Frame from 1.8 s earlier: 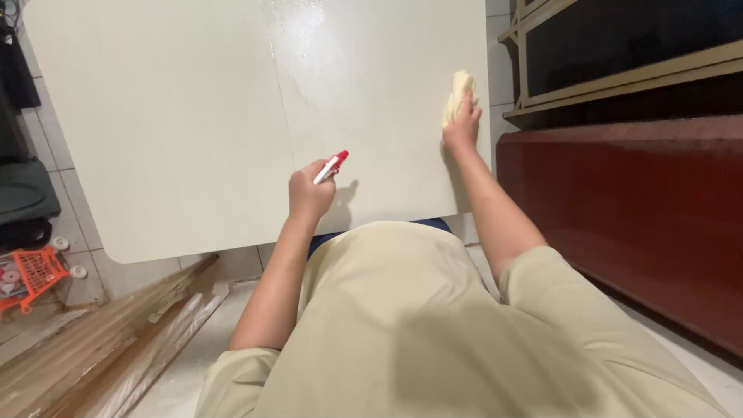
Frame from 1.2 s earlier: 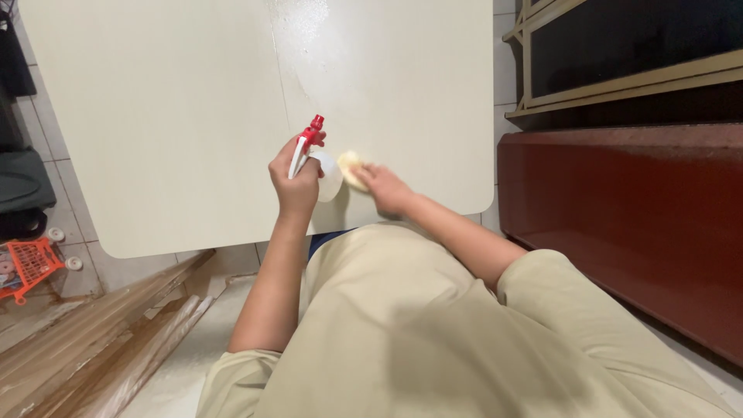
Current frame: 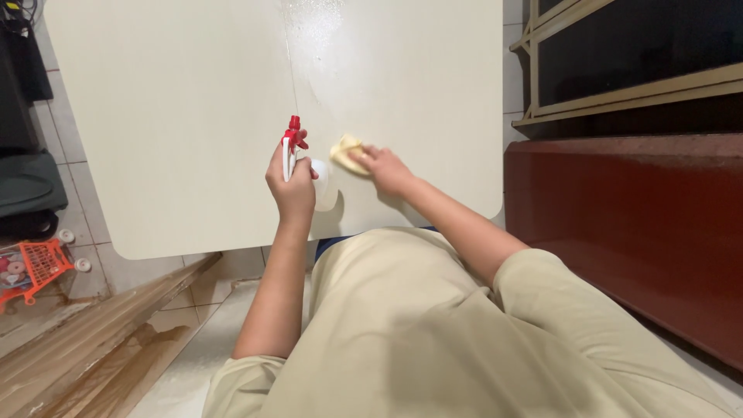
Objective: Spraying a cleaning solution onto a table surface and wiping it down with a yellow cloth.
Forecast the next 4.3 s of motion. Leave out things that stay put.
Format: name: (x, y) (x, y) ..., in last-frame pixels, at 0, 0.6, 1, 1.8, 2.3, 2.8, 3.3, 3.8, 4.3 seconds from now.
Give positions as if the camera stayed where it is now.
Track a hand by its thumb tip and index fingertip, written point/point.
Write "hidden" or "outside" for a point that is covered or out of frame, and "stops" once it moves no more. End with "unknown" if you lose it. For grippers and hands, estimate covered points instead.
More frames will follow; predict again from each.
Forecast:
white spray bottle with red nozzle: (306, 168) (314, 191) (314, 194) (310, 169) (309, 166) (305, 166) (309, 169) (315, 166) (318, 166)
yellow cloth: (348, 154) (380, 164) (401, 114) (345, 82) (318, 128) (337, 225) (355, 102) (333, 130) (338, 223)
left hand: (302, 163)/(302, 135) (306, 174)/(315, 164) (306, 177)/(315, 172) (303, 171)/(305, 137) (303, 171)/(303, 137) (299, 169)/(301, 137) (300, 171)/(303, 139) (310, 165)/(309, 135) (314, 165)/(317, 138)
right hand: (374, 175)/(348, 155) (398, 178)/(379, 158) (412, 134)/(402, 103) (361, 121)/(347, 78) (343, 143)/(313, 130) (365, 221)/(339, 222) (380, 122)/(358, 97) (357, 148)/(334, 127) (364, 220)/(339, 220)

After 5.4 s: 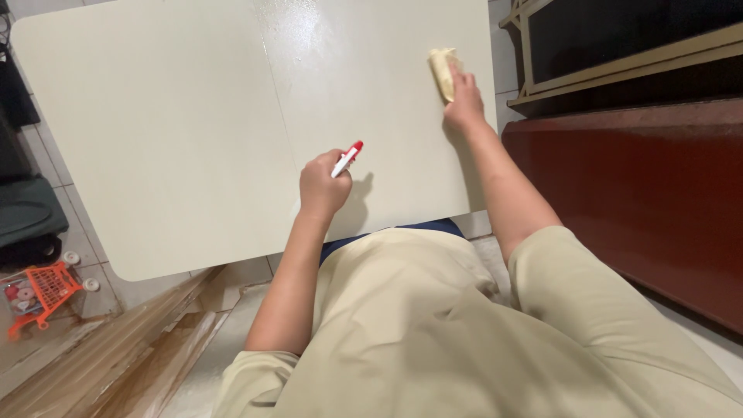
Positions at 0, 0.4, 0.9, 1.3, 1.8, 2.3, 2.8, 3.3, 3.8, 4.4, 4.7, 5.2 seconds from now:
white spray bottle with red nozzle: (340, 166) (332, 151) (328, 151) (326, 153) (330, 152) (338, 162) (367, 185) (360, 170) (342, 159) (340, 167) stops
yellow cloth: (443, 72) (368, 139) (363, 189) (475, 89) (411, 159) (413, 163) (476, 100) (425, 127) (374, 196) (460, 95) (398, 138) (367, 203)
left hand: (337, 170)/(349, 163) (331, 162)/(344, 137) (326, 162)/(339, 135) (325, 166)/(339, 137) (329, 163)/(342, 134) (339, 170)/(352, 147) (367, 188)/(378, 181) (359, 175)/(373, 155) (343, 166)/(356, 138) (340, 173)/(355, 148) stops
right hand: (456, 103)/(449, 59) (395, 161)/(370, 135) (391, 194)/(364, 187) (488, 115)/(484, 81) (439, 182)/(416, 159) (440, 180)/(418, 161) (492, 127)/(483, 99) (442, 158)/(428, 129) (407, 203)/(379, 196) (462, 130)/(462, 94) (424, 168)/(403, 136) (395, 203)/(366, 200)

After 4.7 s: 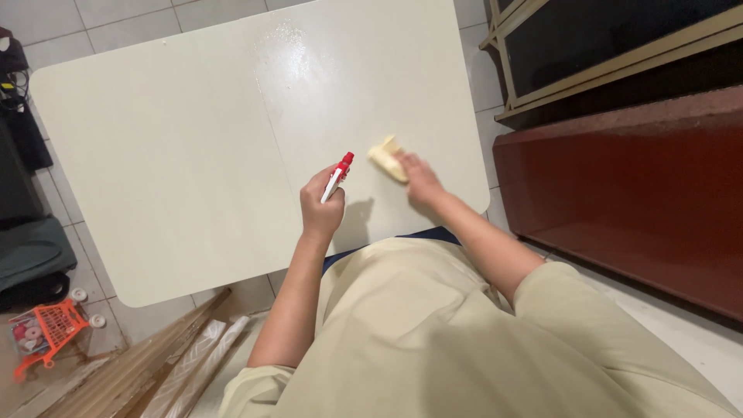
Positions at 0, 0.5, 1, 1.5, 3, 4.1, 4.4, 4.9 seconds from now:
white spray bottle with red nozzle: (333, 185) (332, 184) (353, 199) (342, 189) (311, 181) (307, 166) stops
yellow cloth: (389, 158) (363, 222) (446, 130) (458, 111) (416, 107) (335, 126) (344, 194) (349, 196)
left hand: (334, 191)/(345, 167) (332, 191)/(343, 166) (348, 203)/(363, 194) (340, 193)/(352, 184) (316, 188)/(324, 179) (307, 172)/(304, 138) stops
right hand: (415, 184)/(393, 155) (390, 220)/(361, 219) (447, 148)/(449, 127) (464, 140)/(463, 111) (421, 132)/(425, 102) (367, 151)/(340, 124) (366, 205)/(339, 193) (366, 206)/(340, 191)

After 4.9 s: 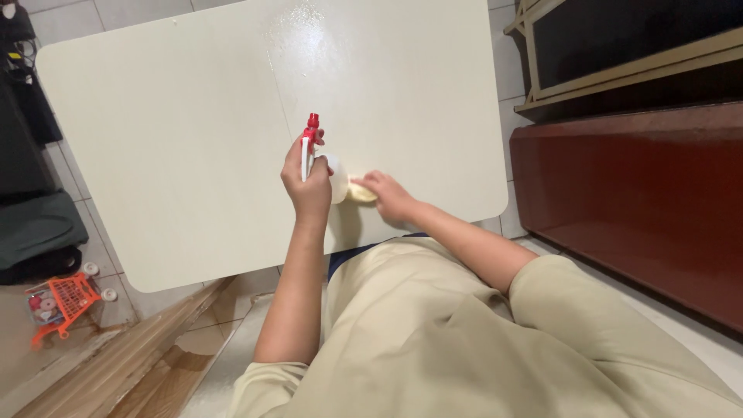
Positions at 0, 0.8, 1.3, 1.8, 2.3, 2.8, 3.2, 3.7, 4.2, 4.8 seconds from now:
white spray bottle with red nozzle: (320, 163) (319, 166) (320, 160) (321, 166) (324, 166) (326, 172) (325, 167) (322, 168) (320, 186) (325, 197)
yellow cloth: (360, 189) (377, 127) (352, 219) (405, 144) (419, 152) (417, 161) (439, 89) (352, 157) (366, 152) (346, 86)
left hand: (320, 162)/(315, 129) (318, 163)/(314, 132) (321, 163)/(318, 132) (319, 165)/(315, 133) (321, 164)/(317, 133) (322, 168)/(321, 139) (321, 164)/(320, 136) (319, 163)/(320, 136) (311, 171)/(316, 154) (312, 176)/(321, 166)
right hand: (377, 200)/(351, 184) (403, 159)/(385, 128) (384, 218)/(357, 217) (422, 149)/(414, 138) (448, 173)/(425, 154) (424, 178)/(423, 150) (438, 122)/(441, 92) (384, 174)/(358, 158) (384, 166)/(370, 147) (366, 114)/(356, 83)

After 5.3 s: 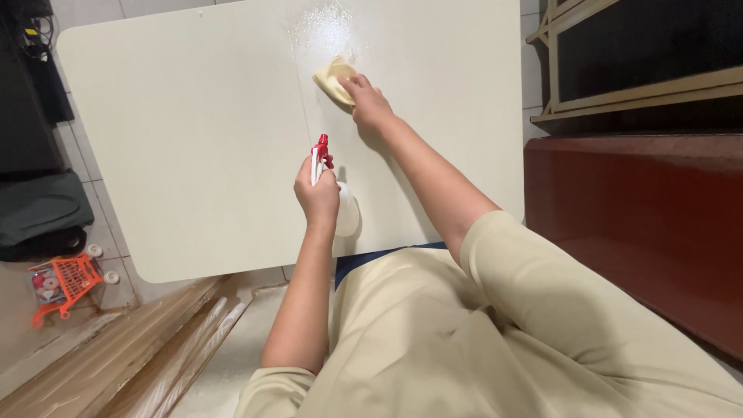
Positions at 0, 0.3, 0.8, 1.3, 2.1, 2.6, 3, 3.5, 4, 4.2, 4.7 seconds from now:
white spray bottle with red nozzle: (333, 189) (332, 189) (333, 187) (330, 185) (331, 181) (336, 183) (352, 180) (374, 198) (352, 162) (345, 160) (343, 164)
yellow cloth: (336, 81) (323, 114) (358, 200) (368, 161) (357, 166) (372, 211) (425, 154) (490, 112) (404, 152) (384, 179) (434, 132)
left hand: (325, 177)/(330, 154) (323, 179)/(326, 158) (323, 176)/(329, 153) (320, 177)/(324, 154) (321, 174)/(324, 146) (326, 176)/(330, 152) (351, 191)/(368, 174) (371, 202)/(380, 198) (355, 171)/(365, 144) (348, 169)/(355, 138) (344, 173)/(353, 144)
right hand: (354, 93)/(341, 78) (358, 129)/(329, 118) (371, 200)/(354, 198) (398, 166)/(371, 157) (387, 179)/(361, 168) (400, 211)/(373, 211) (450, 172)/(430, 155) (496, 138)/(495, 110) (428, 182)/(411, 155) (412, 201)/(389, 181) (457, 155)/(441, 134)

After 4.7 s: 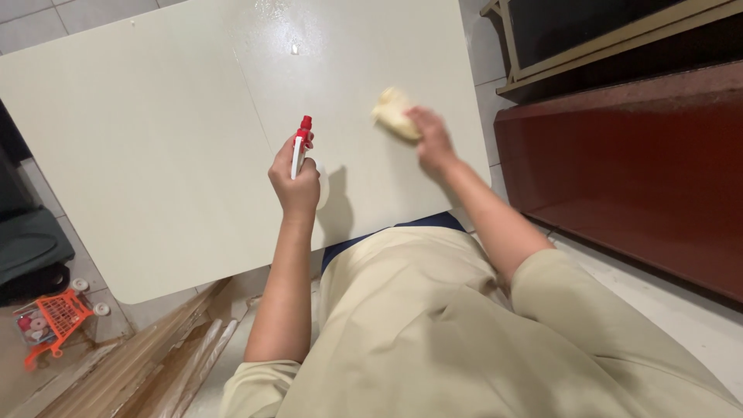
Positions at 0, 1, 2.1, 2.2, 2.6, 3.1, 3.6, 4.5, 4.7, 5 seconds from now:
white spray bottle with red nozzle: (302, 154) (309, 156) (326, 168) (322, 165) (312, 162) (310, 169) (312, 174) (316, 177) (319, 176) (339, 189)
yellow cloth: (396, 113) (353, 178) (444, 72) (433, 72) (385, 94) (360, 167) (374, 156) (368, 186) (382, 163) (436, 114)
left hand: (304, 164)/(308, 133) (311, 167)/(315, 135) (326, 172)/(334, 165) (320, 174)/(333, 159) (314, 175)/(324, 144) (310, 175)/(313, 141) (313, 179)/(317, 146) (316, 184)/(322, 155) (322, 186)/(330, 160) (337, 193)/(349, 185)
right hand: (422, 133)/(403, 113) (385, 190)/(360, 180) (457, 107)/(452, 70) (447, 108)/(439, 71) (411, 122)/(386, 98) (395, 184)/(365, 170) (406, 169)/(379, 153) (399, 189)/(373, 186) (407, 178)/(387, 163) (446, 136)/(438, 109)

